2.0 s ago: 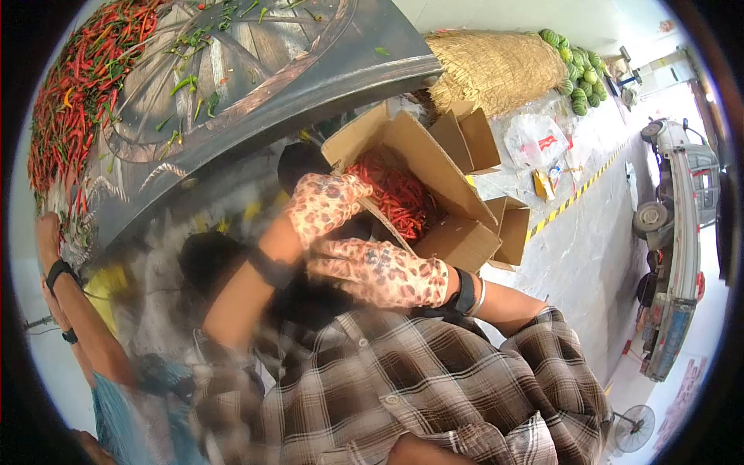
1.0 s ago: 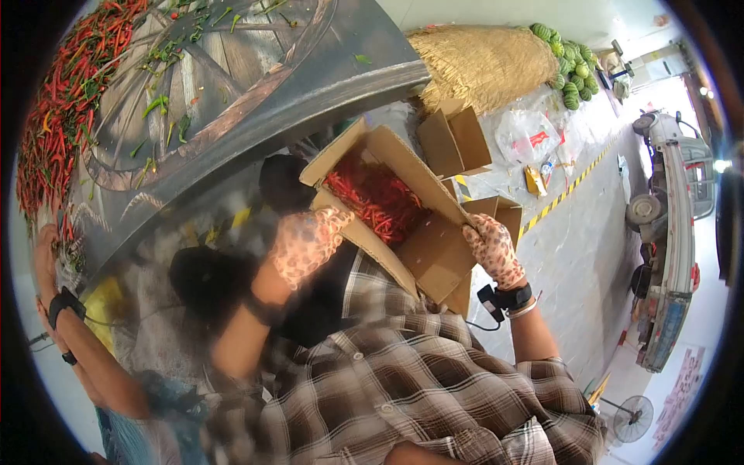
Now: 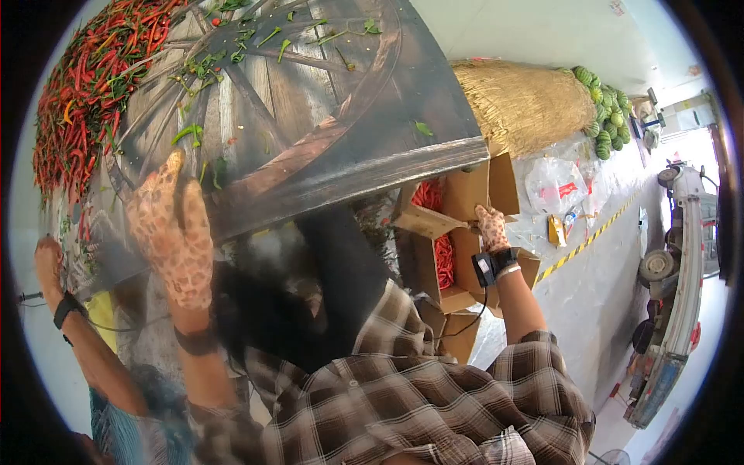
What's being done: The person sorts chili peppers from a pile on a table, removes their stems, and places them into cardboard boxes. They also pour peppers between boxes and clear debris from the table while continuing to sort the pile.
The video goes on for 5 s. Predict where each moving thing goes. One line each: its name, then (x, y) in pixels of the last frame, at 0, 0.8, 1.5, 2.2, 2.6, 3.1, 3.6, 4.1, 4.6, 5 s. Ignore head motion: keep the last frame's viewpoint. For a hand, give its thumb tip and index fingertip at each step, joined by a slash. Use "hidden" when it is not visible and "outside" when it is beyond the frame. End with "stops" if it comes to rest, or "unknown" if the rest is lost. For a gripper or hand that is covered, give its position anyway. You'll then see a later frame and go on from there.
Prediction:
open cardboard box of red chilies: (448, 200) (440, 222) (432, 227) stops
left hand: (190, 187)/(177, 161) (190, 190)/(189, 166) (187, 192)/(183, 170) (185, 196)/(179, 179) (186, 197)/(184, 180) (183, 201)/(181, 180) (187, 198)/(184, 178) (189, 195)/(184, 173) (192, 194)/(188, 170) (188, 197)/(186, 177)
right hand: (477, 208)/(475, 209) (448, 208)/(445, 209) (489, 164)/(480, 158) (422, 107)/(421, 88) (424, 106)/(419, 88) (426, 105)/(422, 88) stops

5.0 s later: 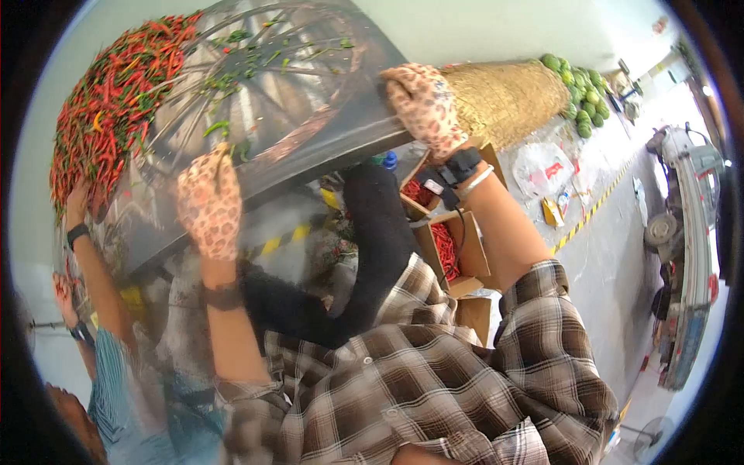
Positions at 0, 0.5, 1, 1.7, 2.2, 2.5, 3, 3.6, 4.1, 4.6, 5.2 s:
curved green chili pepper: (216, 127) (216, 127) (216, 127) (216, 127) (216, 127) (216, 127) (219, 121) (203, 153) (199, 156) (207, 158) (197, 156)
left hand: (224, 162)/(222, 148) (222, 162)/(220, 149) (220, 164)/(218, 150) (216, 168)/(213, 151) (178, 183)/(170, 164) (162, 194)/(152, 178) (162, 191)/(154, 176) (192, 165)/(188, 149) (191, 169)/(188, 155) (193, 170)/(195, 159) (185, 174)/(183, 158)
right hand: (392, 84)/(389, 77) (393, 85)/(386, 76) (390, 86)/(384, 76) (391, 85)/(385, 75) (331, 86)/(323, 77) (229, 125)/(238, 114) (227, 119)/(235, 114) (212, 151)/(217, 144) (203, 159)/(203, 153) (209, 164)/(212, 169) (323, 28)/(340, 8)

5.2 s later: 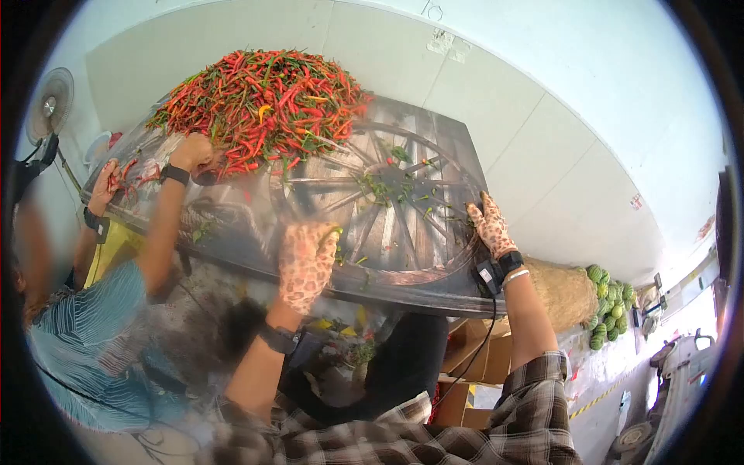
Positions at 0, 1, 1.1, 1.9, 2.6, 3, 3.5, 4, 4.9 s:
curved green chili pepper: (337, 231) (339, 225) (337, 226) (309, 222) (303, 234) (305, 231) (319, 228) (383, 177) (387, 185)
green stem and leaf scraps: (386, 188) (381, 191) (379, 192) (331, 318) hidden hidden hidden hidden hidden
bunch of red chilies with leaves: hidden hidden hidden hidden hidden (263, 127) (263, 127) (263, 127) (297, 105)
left hand: (327, 240)/(332, 227) (334, 238)/(338, 226) (333, 237)/(337, 226) (311, 226)/(311, 219) (306, 238)/(306, 230) (310, 234)/(310, 225) (313, 240)/(316, 230) (367, 190)/(376, 178) (325, 113)/(305, 83)
right hand: (467, 203)/(482, 190) (393, 151)/(399, 142) (387, 151)/(387, 144) (344, 326)/(325, 291) (392, 319)/(392, 280) (394, 190)/(376, 194) (383, 174)/(363, 181) (396, 167)/(365, 176) (393, 165)/(365, 174)

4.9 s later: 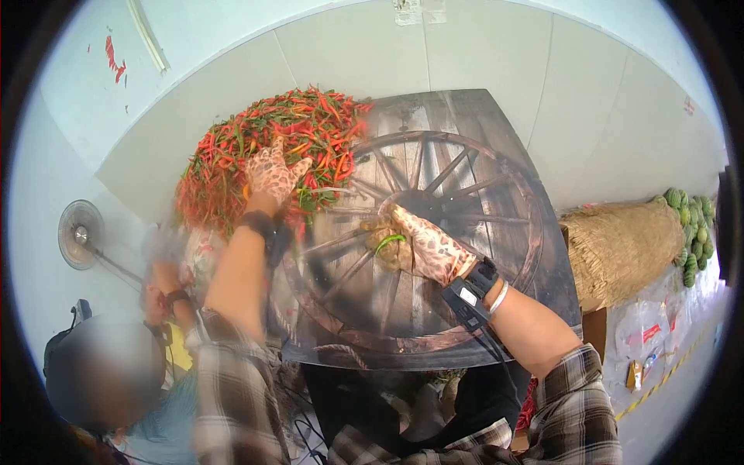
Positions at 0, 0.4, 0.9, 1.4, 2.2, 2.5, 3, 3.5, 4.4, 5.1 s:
curved green chili pepper: (389, 239) (389, 239) (392, 239) (390, 239) (377, 259) (380, 257) hidden hidden hidden (347, 420)
bunch of red chilies with leaves: (279, 165) (283, 161) (293, 158) (296, 160) (337, 189) (341, 205) (358, 228) (401, 257) stops
left hand: (308, 163)/(275, 139) (304, 171)/(281, 146) (318, 162)/(290, 136) (303, 177)/(290, 157) (363, 231)/(349, 186) (374, 264)/(360, 221) (392, 300)/(383, 253) (464, 326)/(467, 288) (336, 309)/(335, 285) (305, 314)/(306, 294)
right hand: (394, 206)/(366, 227) (392, 210)/(365, 229) (392, 212)/(365, 229) (390, 214)/(365, 229) (388, 213)/(360, 229) (398, 201)/(373, 212) (420, 216)/(402, 221) (486, 253)/(471, 240) (481, 261)/(470, 245) (426, 344)/(417, 322)

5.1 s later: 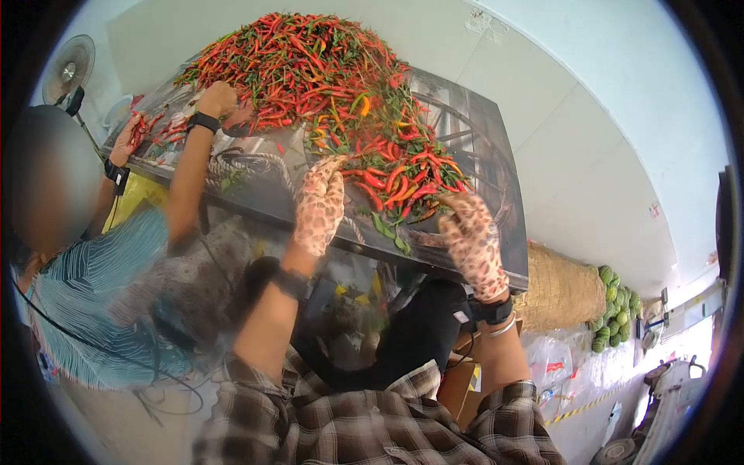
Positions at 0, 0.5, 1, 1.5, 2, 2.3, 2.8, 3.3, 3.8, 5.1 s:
curved green chili pepper: (424, 215) (424, 215) (424, 215) (424, 215) (424, 215) (424, 215) (445, 202) hidden hidden (478, 208)
green leafy sprig: (389, 231) (389, 231) (389, 231) (366, 208) (371, 273) hidden hidden hidden hidden hidden
orange chili pepper: hidden hidden (433, 208) (433, 208) (433, 208) (433, 208) (429, 202) (425, 198) (487, 199) (369, 284)
left hand: (337, 175)/(342, 159) (337, 175)/(344, 161) (339, 178)/(344, 165) (340, 176)/(346, 162) (341, 178)/(346, 165) (341, 179)/(347, 167) (343, 179)/(348, 167) (342, 180)/(348, 166) (342, 181)/(347, 166) (348, 270)/(365, 261)
right hand: (445, 220)/(446, 199) (395, 232)/(396, 206) (454, 224)/(452, 206) (384, 231)/(374, 212) (382, 285)/(377, 273) (410, 271)/(405, 253) (451, 208)/(451, 192) (437, 205)/(436, 195) (482, 208)/(474, 209) (395, 291)/(394, 270)

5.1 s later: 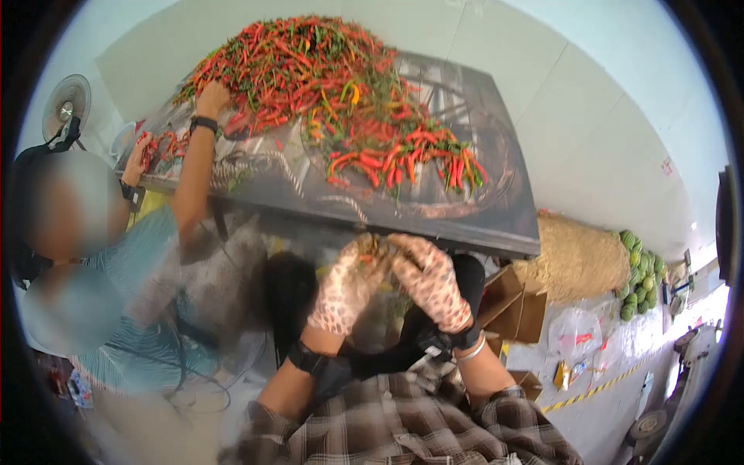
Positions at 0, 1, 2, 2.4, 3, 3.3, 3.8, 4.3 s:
orange chili pepper: (370, 257) (400, 284) (395, 278) (393, 290) (380, 304) (391, 309) (394, 313) (392, 303)
small red chili pepper: (367, 259) (394, 282) (390, 277) (388, 282) (371, 293) (382, 296) (384, 306) (395, 292)
left hand: (352, 249)/(369, 238) (377, 278)/(372, 260) (373, 287)/(369, 283) (377, 296)/(376, 296) (358, 308)/(357, 308) (368, 311)/(369, 311) (377, 319)/(378, 319) (365, 306)/(368, 303)
right hand: (398, 262)/(395, 242) (411, 262)/(389, 259) (389, 288)/(381, 283) (387, 290)/(380, 289) (372, 304)/(368, 302) (385, 305)/(376, 301) (390, 309)/(380, 306) (398, 295)/(388, 291)

